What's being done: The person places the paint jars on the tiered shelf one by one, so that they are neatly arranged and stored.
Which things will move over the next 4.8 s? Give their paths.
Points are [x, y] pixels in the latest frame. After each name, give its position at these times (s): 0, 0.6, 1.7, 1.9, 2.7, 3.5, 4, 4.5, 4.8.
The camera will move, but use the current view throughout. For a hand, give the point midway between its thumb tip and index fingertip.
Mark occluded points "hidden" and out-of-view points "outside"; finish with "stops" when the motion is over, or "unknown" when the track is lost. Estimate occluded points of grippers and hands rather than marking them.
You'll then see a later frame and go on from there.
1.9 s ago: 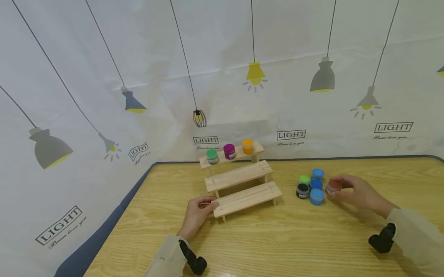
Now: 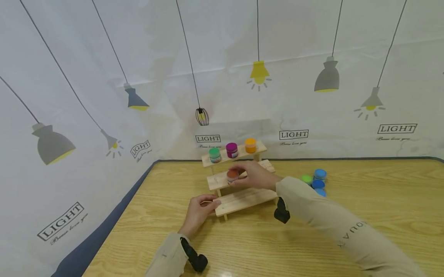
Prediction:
red-brown paint jar: [232, 177] [221, 177] stops
right hand: [229, 175] [218, 176] [219, 175] [219, 175] [232, 171] [277, 171] [305, 179] [313, 186] [312, 189]

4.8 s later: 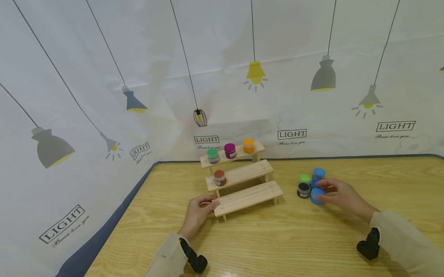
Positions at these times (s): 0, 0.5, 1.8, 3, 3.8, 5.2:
light blue paint jar: [317, 196] [317, 197] [319, 199] [273, 188] [243, 172] [238, 172]
right hand: [311, 188] [311, 189] [311, 194] [267, 185] [241, 169] [236, 170]

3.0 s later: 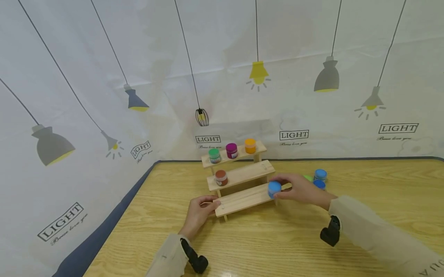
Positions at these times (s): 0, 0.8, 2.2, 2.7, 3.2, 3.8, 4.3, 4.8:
light blue paint jar: [275, 189] [245, 173] [240, 172] stops
right hand: [269, 186] [242, 169] [237, 170] [237, 170] [241, 166] [264, 171] [296, 167] [317, 170]

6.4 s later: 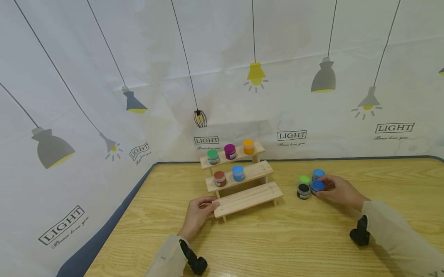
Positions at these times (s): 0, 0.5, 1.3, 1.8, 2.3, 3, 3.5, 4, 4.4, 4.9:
dark blue paint jar: [318, 188] [321, 192] [321, 192] [323, 191] [313, 185] [280, 175] [262, 168] [257, 166] stops
right hand: [312, 186] [314, 190] [313, 190] [314, 187] [306, 180] [274, 173] [258, 166] [253, 164] stops

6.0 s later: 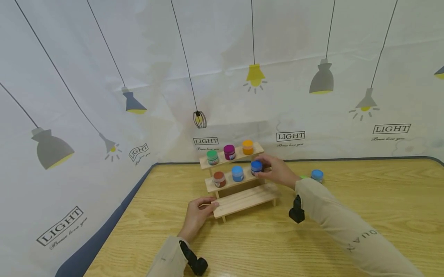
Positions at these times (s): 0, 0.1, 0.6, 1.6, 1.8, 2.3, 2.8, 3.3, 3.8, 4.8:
right hand: [253, 166] [253, 166] [267, 164] [312, 158] [314, 161] [313, 170] [311, 173] [311, 174] [311, 174] [311, 169]

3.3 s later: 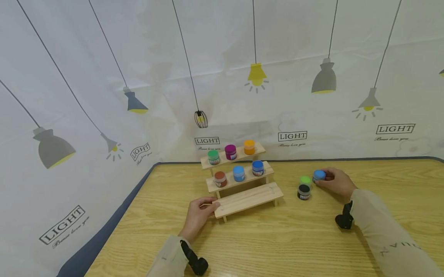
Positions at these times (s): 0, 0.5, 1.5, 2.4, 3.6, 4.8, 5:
light blue paint jar: [319, 177] [319, 177] [321, 171] [285, 188] [235, 203] [228, 202] [228, 202]
right hand: [313, 174] [313, 174] [313, 169] [282, 187] [234, 199] [228, 200] [228, 199]

